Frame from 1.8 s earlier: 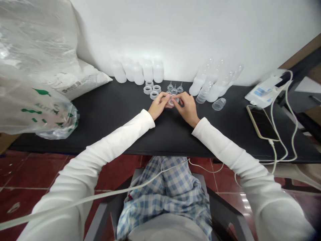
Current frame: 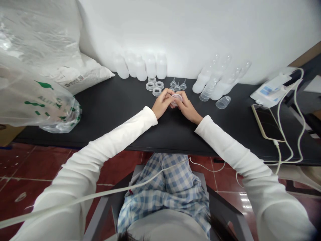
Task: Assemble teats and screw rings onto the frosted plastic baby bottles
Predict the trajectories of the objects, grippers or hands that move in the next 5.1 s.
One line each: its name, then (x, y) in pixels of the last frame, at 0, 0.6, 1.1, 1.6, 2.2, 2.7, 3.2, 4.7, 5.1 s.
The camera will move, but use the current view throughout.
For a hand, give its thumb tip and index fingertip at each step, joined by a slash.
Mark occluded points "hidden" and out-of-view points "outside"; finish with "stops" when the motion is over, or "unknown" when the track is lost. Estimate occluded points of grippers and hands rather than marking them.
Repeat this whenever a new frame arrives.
left hand: (176, 95)/(174, 96) (178, 96)/(171, 97) (177, 96)/(171, 98) (179, 99)/(173, 100) (177, 98)/(172, 98) (179, 100)/(173, 98) (179, 105)/(174, 97) (176, 101)/(169, 101) (175, 100)/(169, 101)

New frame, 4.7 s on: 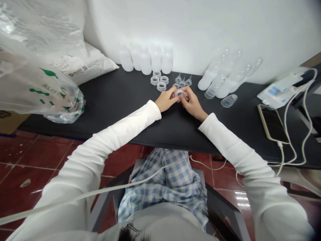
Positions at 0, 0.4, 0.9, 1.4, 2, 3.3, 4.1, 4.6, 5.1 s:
left hand: (180, 97)/(174, 97) (180, 96)/(174, 97) (180, 96)/(175, 98) (178, 96)/(173, 99) (180, 97)/(175, 97) (182, 93)/(174, 99) (178, 95)/(177, 87) (150, 73)/(140, 54) (140, 68)/(126, 57)
right hand: (178, 95)/(177, 94) (180, 93)/(178, 93) (180, 92)/(176, 93) (177, 94)/(177, 96) (178, 94)/(176, 92) (180, 91)/(180, 95) (180, 91)/(179, 91) (181, 89)/(186, 94) (180, 89)/(185, 93)

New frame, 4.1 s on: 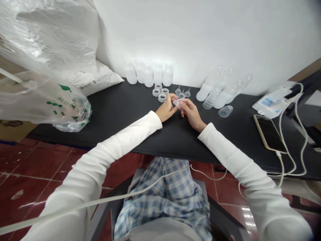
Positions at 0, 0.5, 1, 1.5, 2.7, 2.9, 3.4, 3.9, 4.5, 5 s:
clear plastic screw ring: (177, 104) (179, 104) (178, 105) (180, 103) (181, 100) (182, 101) (182, 99) (177, 103) stops
clear silicone teat: (180, 102) (182, 103) (182, 103) (184, 102) (185, 101) (186, 102) (186, 100) (182, 104) stops
frosted plastic baby bottle: (131, 74) (131, 74) (131, 74) (131, 75) (170, 98) (170, 98) (169, 99) (166, 104) stops
left hand: (178, 106)/(176, 98) (152, 86)/(144, 70) (143, 81)/(131, 72) (133, 81)/(126, 78) (167, 101)/(166, 90) (168, 104)/(167, 92) (166, 104)/(168, 93) (164, 101)/(164, 98) stops
right hand: (179, 103)/(179, 102) (180, 101)/(185, 104) (180, 101)/(184, 104) (182, 98)/(185, 104) (183, 99)/(185, 99) (182, 101)/(186, 98) (185, 100)/(186, 99) (178, 109)/(178, 99) (177, 110)/(176, 101) (177, 110)/(177, 104)

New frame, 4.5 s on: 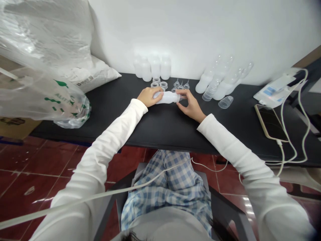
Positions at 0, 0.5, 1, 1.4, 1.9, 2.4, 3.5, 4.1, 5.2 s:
right hand: (177, 104)/(175, 94) (176, 103)/(176, 97) (179, 99)/(176, 93) (176, 101)/(176, 92) (175, 102)/(175, 97) (173, 105)/(174, 94) (182, 94)/(177, 99) (173, 105)/(176, 99) (173, 106)/(176, 97)

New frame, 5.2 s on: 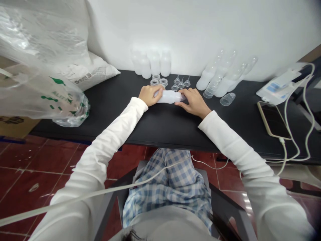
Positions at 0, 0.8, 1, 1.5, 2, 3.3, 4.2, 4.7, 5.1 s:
clear plastic screw ring: (179, 98) (180, 95) (180, 95) (181, 97) (178, 87) (177, 94) (186, 98) (184, 99) (183, 100)
clear silicone teat: (184, 98) (186, 95) (186, 96) (187, 98) (184, 85) (182, 94) hidden hidden hidden
frosted plastic baby bottle: (166, 96) (167, 94) (168, 94) (168, 96) (164, 89) (163, 95) (173, 97) (171, 99) (171, 100)
clear plastic bottle cap: (215, 82) (215, 82) (215, 82) (215, 82) (197, 84) (185, 93) (190, 99) (187, 99) (187, 99)
left hand: (163, 89)/(164, 92) (164, 88)/(165, 90) (164, 89)/(165, 90) (164, 90)/(166, 91) (159, 81)/(161, 84) (160, 83)/(162, 91) (169, 90)/(170, 90) (167, 83)/(170, 96) (167, 91)/(169, 94)
right hand: (174, 104)/(176, 95) (202, 79)/(196, 80) (220, 70)/(222, 67) (223, 70)/(224, 65) (204, 83)/(199, 76) (182, 98)/(182, 89) (188, 85)/(187, 101) (184, 92)/(183, 94) (184, 90)/(187, 98)

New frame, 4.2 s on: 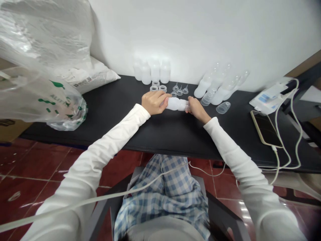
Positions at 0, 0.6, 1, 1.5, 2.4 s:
left hand: (168, 97)/(169, 97) (166, 90)/(168, 102) (166, 97)/(167, 101) (161, 88)/(165, 94) (162, 95)/(163, 99)
right hand: (186, 93)/(185, 107) (183, 99)/(181, 101) (182, 97)/(185, 105) (185, 95)/(180, 101) (186, 95)/(188, 104)

